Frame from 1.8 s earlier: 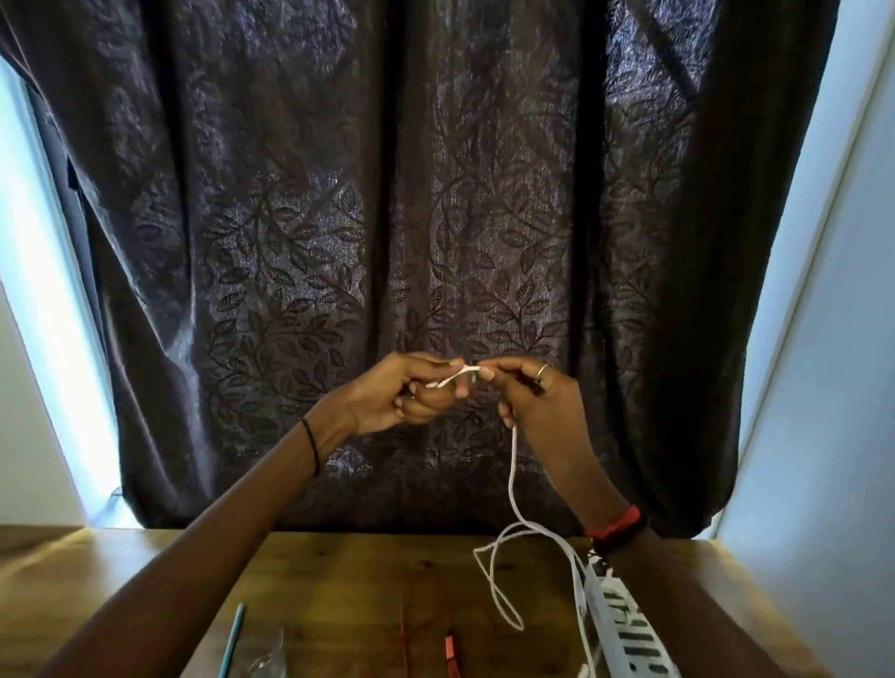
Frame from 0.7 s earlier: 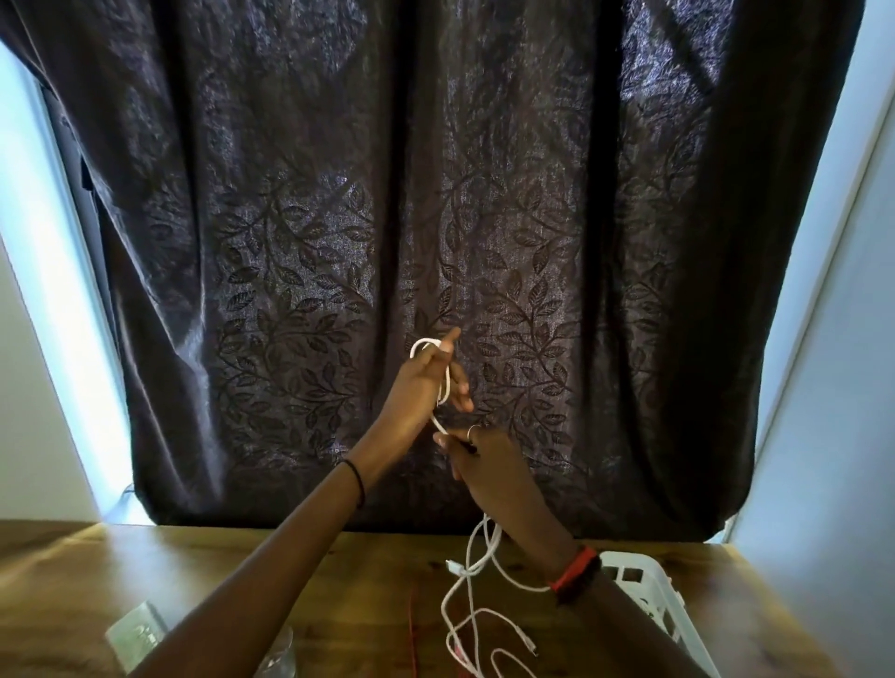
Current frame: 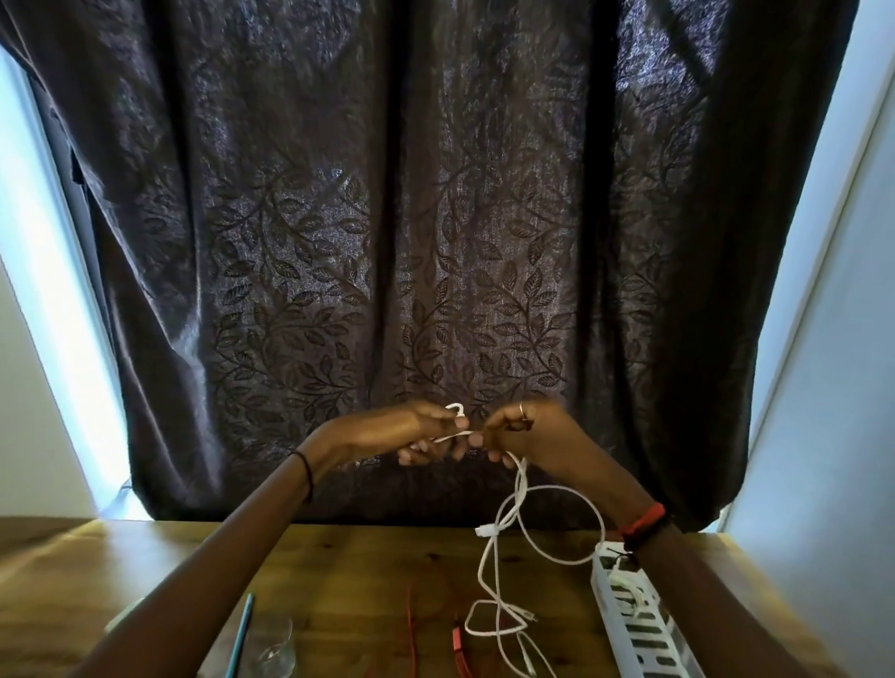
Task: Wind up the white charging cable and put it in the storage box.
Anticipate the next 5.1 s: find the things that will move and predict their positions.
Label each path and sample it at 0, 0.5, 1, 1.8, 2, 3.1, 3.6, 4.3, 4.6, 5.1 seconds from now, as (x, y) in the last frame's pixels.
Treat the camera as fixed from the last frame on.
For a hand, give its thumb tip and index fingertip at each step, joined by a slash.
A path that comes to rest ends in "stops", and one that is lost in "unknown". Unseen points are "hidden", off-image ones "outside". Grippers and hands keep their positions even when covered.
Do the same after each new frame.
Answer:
white charging cable: (461, 433) (435, 455) (440, 494) (475, 451) (431, 467) (467, 502) (502, 505) (486, 419) (491, 402) (476, 456)
white charging cable: (545, 552) (504, 532) (501, 546) (477, 618) (466, 614) stops
left hand: (467, 419)/(463, 454) (409, 397)/(415, 410) (452, 417)/(476, 431) (396, 358)/(422, 359) (392, 362)/(419, 363) (446, 391)/(472, 396) (470, 392)/(497, 410) (478, 354)/(509, 360) (471, 353)/(519, 342) (483, 363)/(501, 370)
right hand: (471, 437)/(477, 444) (495, 461)/(479, 460) (487, 457)/(476, 450) (487, 552)/(472, 550) (496, 553)/(486, 558) (520, 419)/(513, 405) (495, 412)/(488, 385) (499, 373)/(494, 338) (506, 421)/(496, 428) (486, 475)/(501, 483)

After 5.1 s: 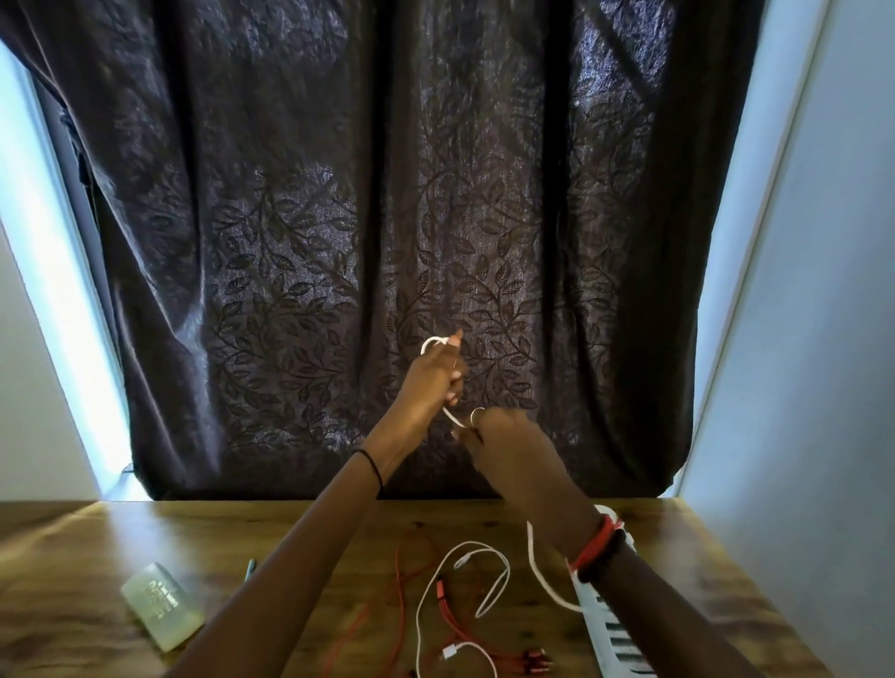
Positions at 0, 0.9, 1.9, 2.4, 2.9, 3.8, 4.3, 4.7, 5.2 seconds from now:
white charging cable: (450, 414) (463, 387) (438, 406) (429, 388) (463, 438) (473, 456) (474, 467) (472, 471) (471, 480)
left hand: (456, 338)/(471, 344) (457, 380)/(475, 400) (440, 373)/(456, 369) (450, 398)/(450, 409) (466, 429)/(472, 447) (463, 432)/(472, 446) (469, 434)/(488, 455) (466, 435)/(478, 445) (464, 442)/(488, 449)
right hand: (458, 427)/(470, 435) (485, 373)/(479, 368) (438, 459)/(439, 460) (480, 448)/(465, 443) (500, 444)/(486, 430) (476, 460)/(458, 428) (477, 455)/(470, 446) (479, 471)/(467, 460) (470, 471)/(473, 447)

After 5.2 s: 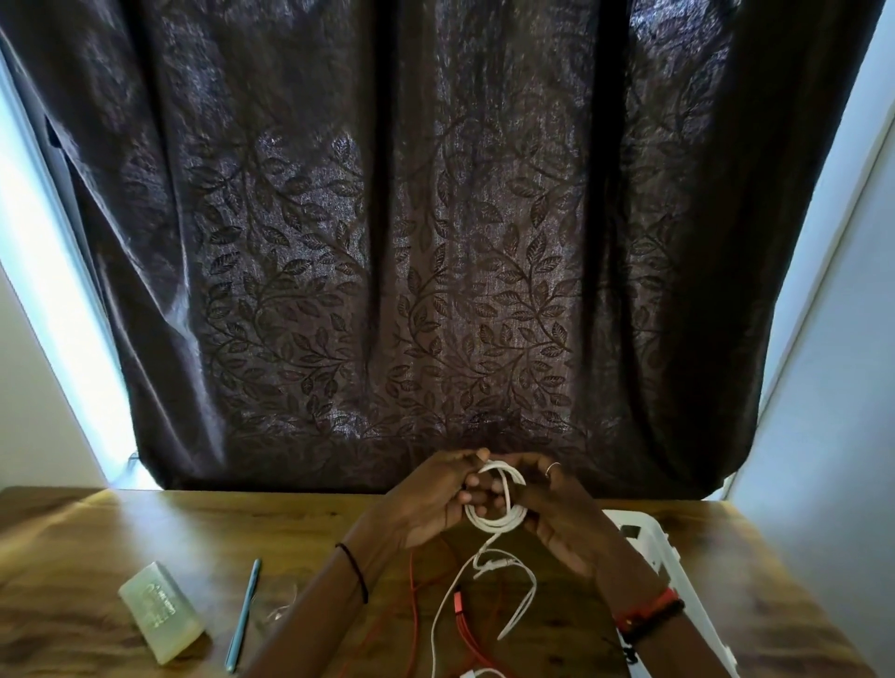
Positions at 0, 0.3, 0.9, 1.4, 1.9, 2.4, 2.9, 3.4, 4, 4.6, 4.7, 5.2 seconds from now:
white charging cable: (496, 498) (506, 489) (476, 480) (477, 487) (481, 493) (484, 481) (481, 462) (483, 471) (485, 464) (491, 476) (494, 476) (486, 490)
left hand: (489, 452)/(517, 461) (497, 440)/(518, 455) (464, 455)/(488, 454) (453, 476)/(481, 457) (470, 475)/(487, 469) (463, 469)/(474, 459) (454, 453)/(463, 443) (458, 458)/(468, 440) (462, 455)/(471, 435) (482, 469)/(496, 478) (484, 479)/(496, 474) (477, 492)/(492, 490)
right hand: (496, 488)/(499, 456) (519, 465)/(528, 447) (532, 470)/(512, 466) (496, 475)/(497, 493) (497, 479)/(491, 484) (491, 480)/(476, 476) (481, 471)/(487, 471) (502, 473)/(491, 470) (504, 461)/(501, 485) (518, 476)/(523, 473) (507, 473)/(519, 473) (502, 479)/(517, 457)

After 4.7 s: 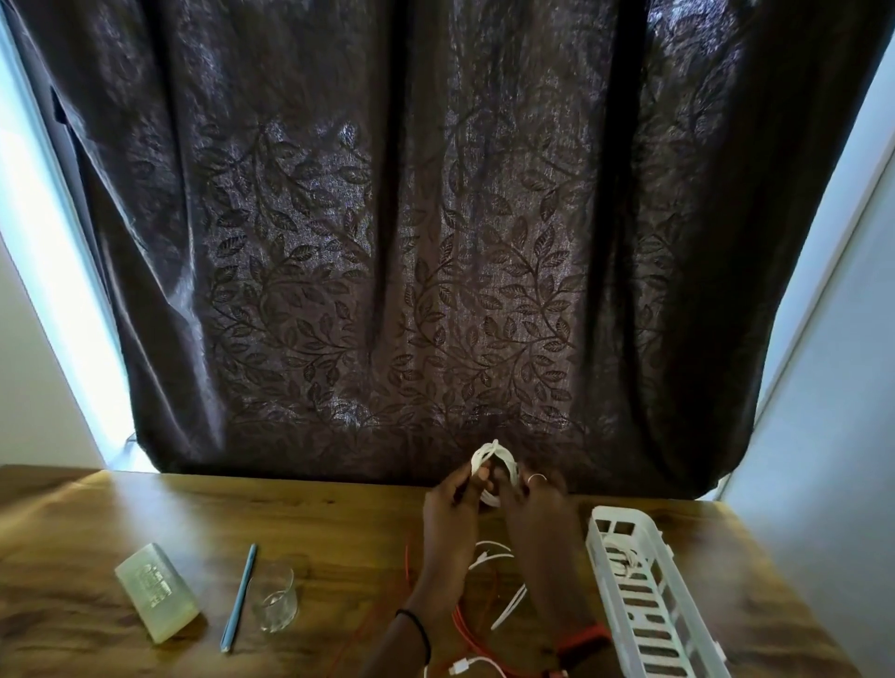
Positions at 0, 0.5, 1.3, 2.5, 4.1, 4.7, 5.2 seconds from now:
white charging cable: (494, 468) (486, 482) (484, 476) (488, 486) (490, 491) (469, 492) (484, 520)
left hand: (484, 471)/(496, 466) (476, 483)/(492, 482) (471, 483)/(473, 471) (482, 499)/(490, 492) (473, 495)/(491, 497) (472, 505)/(472, 506) (481, 515)/(473, 493)
right hand: (507, 466)/(518, 466) (501, 471)/(517, 451) (493, 488)/(518, 469) (520, 495)/(516, 491) (502, 485)/(496, 480) (485, 497)/(506, 481) unknown

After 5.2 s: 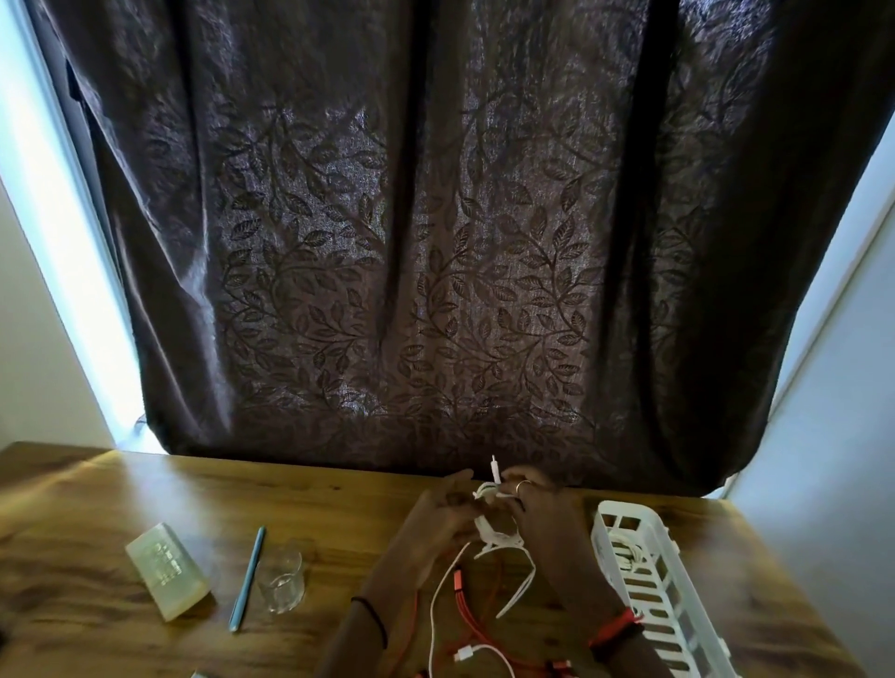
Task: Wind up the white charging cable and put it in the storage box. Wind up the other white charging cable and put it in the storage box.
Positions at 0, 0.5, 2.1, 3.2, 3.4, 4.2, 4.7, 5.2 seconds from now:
white charging cable: (494, 510) (488, 513) (518, 527) (647, 575) (645, 584) (645, 592) (653, 603) (669, 610)
left hand: (491, 505)/(483, 483) (477, 504)/(484, 477) (489, 496)/(511, 496) (630, 599)/(600, 562) (636, 599)/(618, 569) (631, 596)/(613, 568) (633, 593)/(618, 572) (531, 564)/(535, 516)

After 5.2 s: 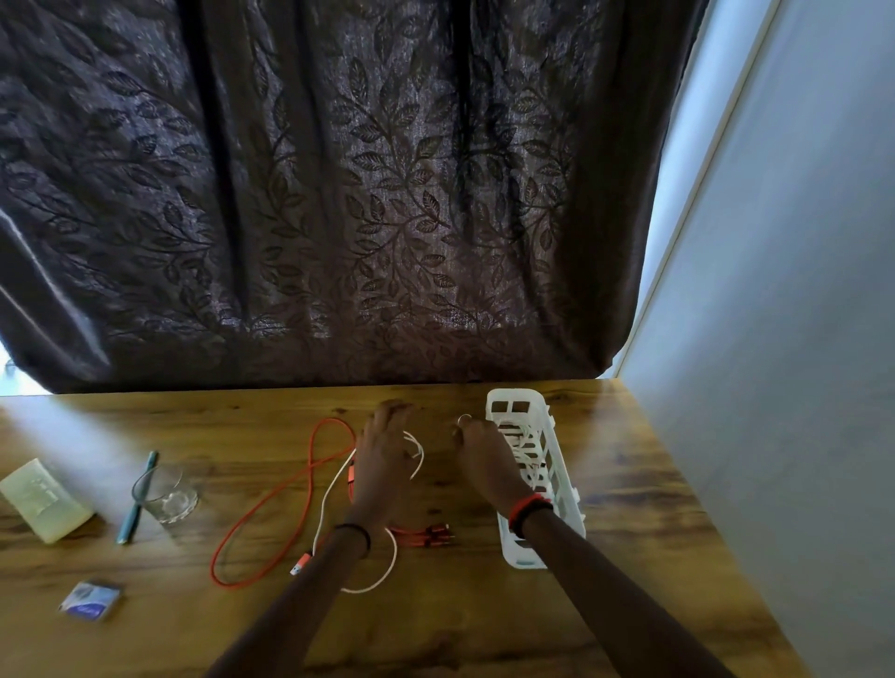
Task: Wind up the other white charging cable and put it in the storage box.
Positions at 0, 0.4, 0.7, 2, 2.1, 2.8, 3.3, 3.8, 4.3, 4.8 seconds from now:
white charging cable: (336, 479) (401, 487) (374, 473) (215, 337) (217, 339) (177, 357) (184, 327) (128, 368) (90, 306) (125, 207)
left hand: (407, 449)/(411, 407) (398, 439)/(393, 435) (384, 421)/(386, 433) (225, 264)/(266, 257) (228, 268)/(269, 257) (281, 259)/(323, 252) (224, 192)/(245, 177) (277, 233)/(307, 216) (259, 254)/(284, 256) (248, 207)/(291, 189)
right hand: (460, 428)/(452, 419) (417, 438)/(407, 426) (400, 414)/(398, 414) (367, 315)/(353, 315) (369, 322)/(359, 323) (317, 267)/(297, 278) (298, 286)/(293, 282) (277, 266)/(274, 248) (300, 237)/(289, 222) (293, 245)/(291, 246)

